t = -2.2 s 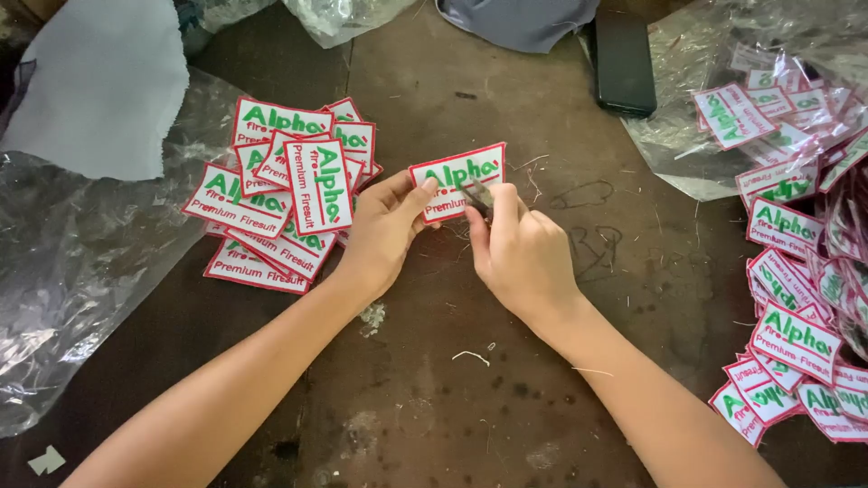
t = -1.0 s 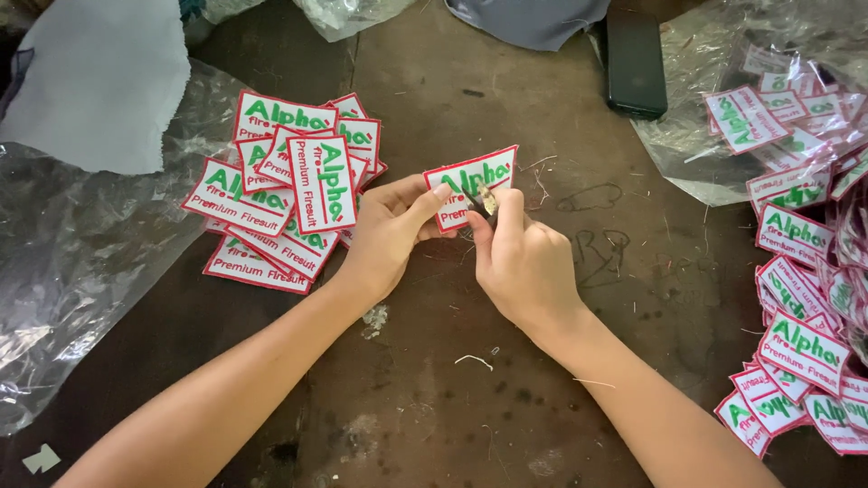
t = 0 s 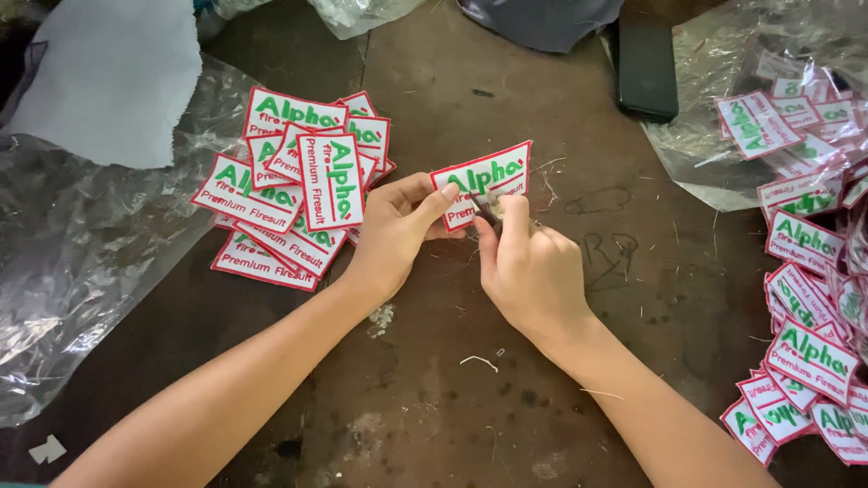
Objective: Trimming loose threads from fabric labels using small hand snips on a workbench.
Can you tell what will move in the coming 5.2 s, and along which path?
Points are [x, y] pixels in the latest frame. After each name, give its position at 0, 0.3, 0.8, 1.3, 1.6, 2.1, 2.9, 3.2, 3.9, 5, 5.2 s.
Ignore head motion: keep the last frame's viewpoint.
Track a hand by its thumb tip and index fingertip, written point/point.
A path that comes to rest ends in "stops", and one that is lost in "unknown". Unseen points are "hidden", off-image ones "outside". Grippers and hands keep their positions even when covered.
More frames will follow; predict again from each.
red-bordered Alpha fabric label: [481, 184] [479, 184] [478, 184] [471, 188] [470, 188] [470, 158] [480, 158] [477, 154] [485, 162] stops
left hand: [455, 189]/[461, 192] [456, 194]/[462, 194] [455, 194]/[463, 194] [451, 195]/[461, 191] [457, 192]/[465, 192] [452, 178]/[460, 165] [454, 182]/[461, 168] [451, 181]/[460, 167] [453, 183]/[464, 173] stops

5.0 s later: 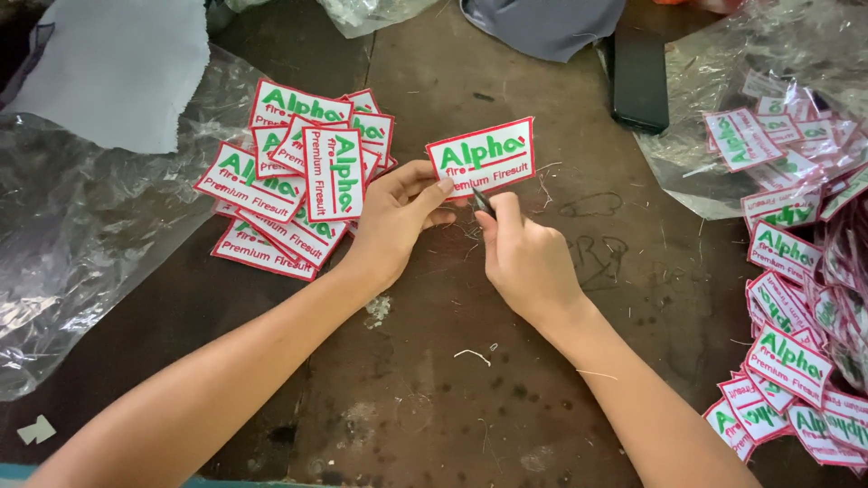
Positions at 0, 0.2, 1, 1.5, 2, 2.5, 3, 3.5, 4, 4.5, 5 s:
red-bordered Alpha fabric label: [483, 160] [482, 162] [480, 165] [482, 166] [484, 165] [483, 163] [482, 164] [479, 176] [468, 181] [438, 174] [340, 178]
small metal thread snips: [484, 205] [486, 204] [478, 206] [483, 203] [479, 208] [487, 205] [492, 201] [515, 184] [540, 197] [554, 189] hidden
left hand: [451, 181]/[458, 170] [451, 182]/[458, 172] [450, 186]/[457, 175] [458, 187]/[464, 178] [456, 188]/[462, 177] [451, 184]/[457, 173] [467, 196]/[469, 172] [461, 198]/[465, 170] [467, 195]/[459, 170] [418, 162]/[415, 179] [329, 162]/[312, 130]
right hand: [478, 219]/[494, 217] [476, 218]/[498, 213] [468, 220]/[494, 210] [477, 216]/[493, 214] [470, 222]/[489, 219] [478, 218]/[495, 214] [479, 215]/[498, 204] [503, 196]/[517, 191] [506, 192]/[498, 198] [534, 176]/[517, 195] [622, 149]/[625, 159]

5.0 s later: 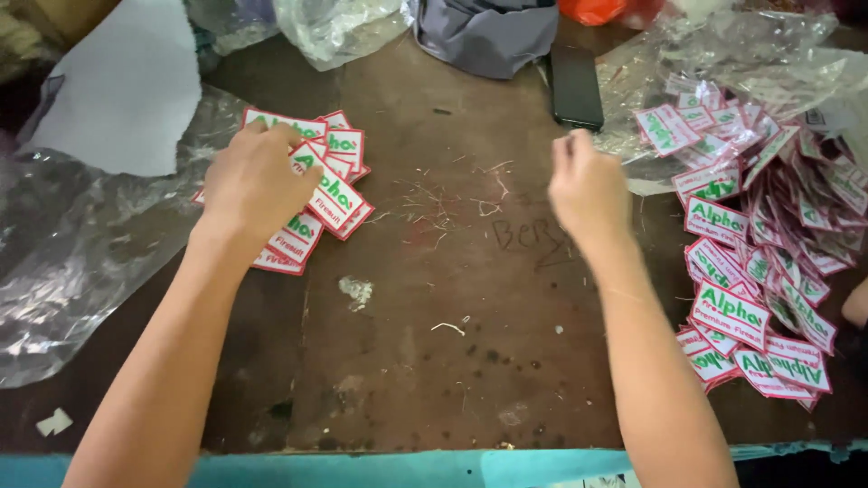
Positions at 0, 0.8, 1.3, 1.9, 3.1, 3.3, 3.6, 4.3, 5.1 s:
red-bordered Alpha fabric label: [323, 187] [306, 190] stops
small metal thread snips: hidden hidden hidden hidden hidden hidden hidden [498, 183] [456, 172]
red-bordered Alpha fabric label: hidden hidden hidden hidden hidden [717, 347] [606, 254] [438, 157] [435, 147]
bunch of Alpha fabric labels: [736, 323] [736, 323] [736, 323] [675, 294] [639, 269] stops
left hand: [312, 172]/[295, 148] [476, 252]/[485, 244] [683, 384]/[778, 290] [662, 366]/[714, 316] [630, 332]/[641, 314] [650, 314]/[685, 307] [564, 217]/[567, 223] [420, 168]/[412, 151] [409, 149]/[420, 149]
right hand: [560, 142]/[566, 152] [484, 204]/[484, 194] [475, 196]/[466, 189] [458, 210]/[453, 199] [447, 227]/[444, 215] [442, 225]/[439, 217] [434, 234]/[437, 222] [487, 177]/[485, 185] [462, 179]/[459, 146]

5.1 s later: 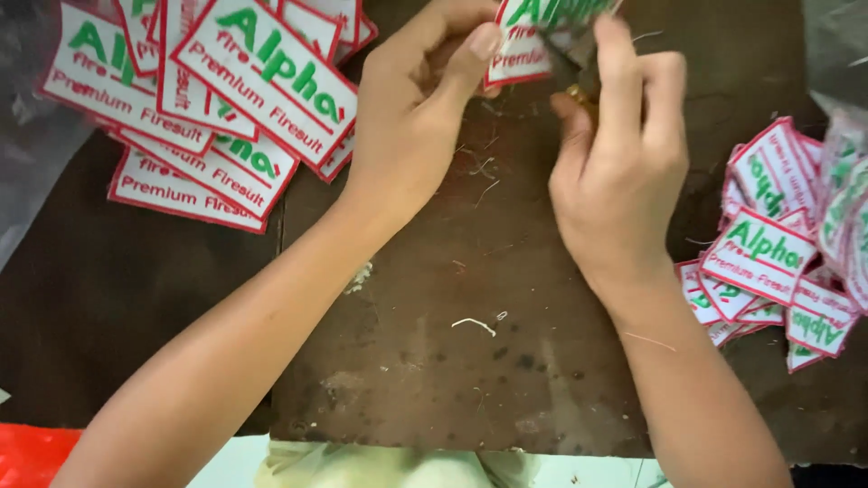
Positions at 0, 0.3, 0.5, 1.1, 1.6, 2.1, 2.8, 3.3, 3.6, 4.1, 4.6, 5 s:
small metal thread snips: [574, 75] [559, 70] [548, 80] [555, 80] [558, 77] [551, 87] [566, 69] [553, 85] [571, 67] [597, 57] [552, 86] [547, 90]
red-bordered Alpha fabric label: [553, 30] [580, 42] [576, 42] [587, 57] [578, 62] [568, 51] [560, 59] [522, 115] [539, 117] [522, 111] [516, 102] [525, 114]
left hand: [494, 31]/[516, 22] [498, 29]/[512, 34] [494, 26]/[505, 31] [530, 79]/[537, 35] [515, 74]/[531, 34] [497, 49]/outside [496, 43]/[480, 5] [494, 35]/[486, 7] [539, 97]/[530, 39] [524, 59]/[516, 11] [515, 49]/[506, 5] [527, 75]/[521, 22]
right hand: [580, 87]/[604, 21] [563, 96]/[591, 66] [553, 98]/[573, 88] [545, 110]/[575, 75] [551, 105]/[567, 91] [550, 108]/[567, 88] [565, 98]/[573, 81] [545, 110]/[564, 81] [558, 99]/[573, 70] [585, 90]/[590, 75] [544, 117]/[571, 93] [544, 114]/[561, 103]

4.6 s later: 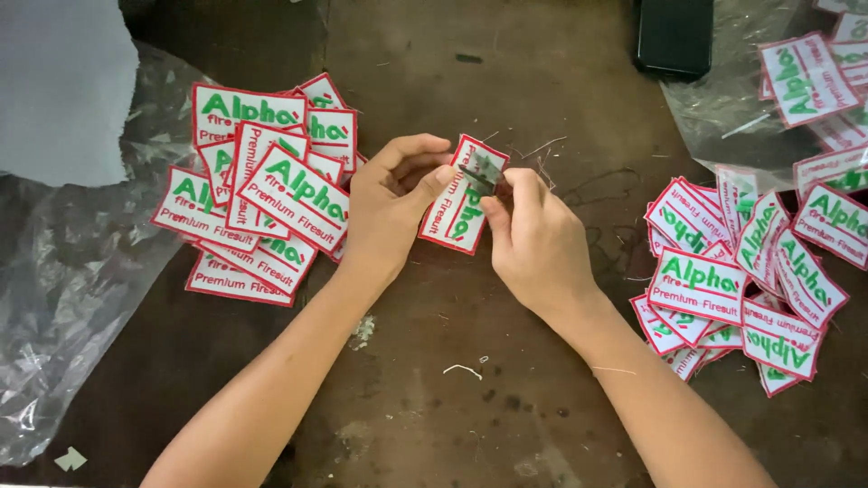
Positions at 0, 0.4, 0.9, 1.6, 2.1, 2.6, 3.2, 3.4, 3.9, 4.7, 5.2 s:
small metal thread snips: [490, 180] [485, 184] [536, 184] [508, 173] [491, 177] [490, 177] [483, 181] [498, 173] stops
red-bordered Alpha fabric label: [462, 194] [470, 201] [460, 164] [440, 131] [450, 139] [460, 145] [460, 143] [456, 137] [463, 161] [460, 160] [466, 173]
left hand: [453, 162]/[446, 138] [466, 176]/[457, 146] [438, 155]/[431, 128] [429, 155]/[423, 137] [443, 167]/[433, 140] [457, 175]/[443, 146] [456, 172]/[443, 140] [448, 172]/[437, 151] [452, 170]/[453, 155] [456, 173]/[456, 165] [461, 184]/[462, 164]
right hand: [487, 201]/[506, 183] [484, 199]/[498, 191] [505, 178]/[531, 172] [496, 185]/[520, 169] [484, 196]/[507, 178] [493, 198]/[500, 192] [485, 203]/[493, 192] [501, 195]/[504, 190] [485, 195]/[509, 184] [484, 195]/[510, 186] [491, 194]/[509, 185]

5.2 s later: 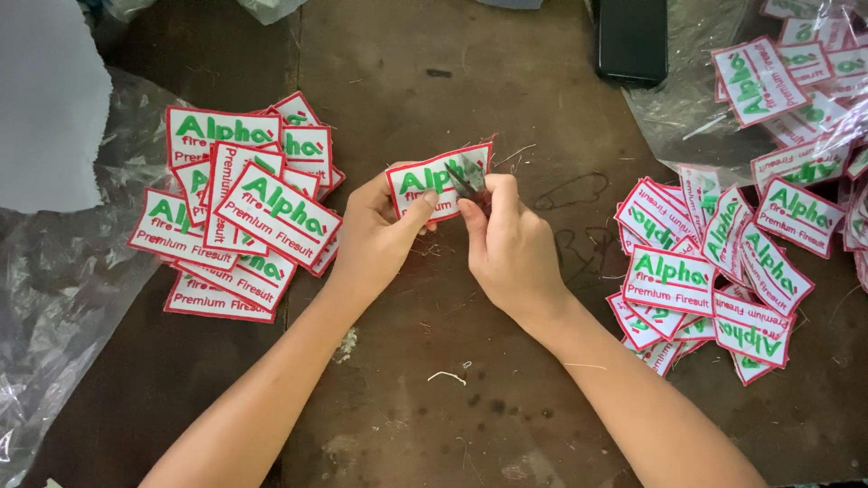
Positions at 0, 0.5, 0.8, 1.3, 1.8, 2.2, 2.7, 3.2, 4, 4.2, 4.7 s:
small metal thread snips: [472, 187] [470, 180] [458, 189] [471, 184] [470, 189] [467, 191] [465, 195] [478, 181] [486, 193] [511, 165] [519, 189]
red-bordered Alpha fabric label: [439, 183] [432, 184] [429, 183] [428, 167] [435, 173] [437, 178] [433, 180] [431, 191] [432, 209] [435, 200] [438, 185]
left hand: [435, 194]/[435, 175] [428, 191]/[429, 178] [426, 189]/[425, 174] [424, 179]/[427, 174] [425, 185]/[427, 172] [431, 198]/[438, 189] [436, 196]/[439, 173] [424, 203]/[427, 170] [427, 201]/[430, 178] [425, 195]/[428, 175] [461, 221]/[453, 196]
right hand: [464, 203]/[482, 193] [471, 201]/[475, 197] [460, 209]/[470, 204] [464, 201]/[480, 197] [455, 205]/[480, 198] [455, 208]/[479, 204] [454, 210]/[478, 204] [471, 199]/[490, 194] [483, 202]/[500, 210] [512, 177]/[514, 186] [479, 189]/[481, 212]

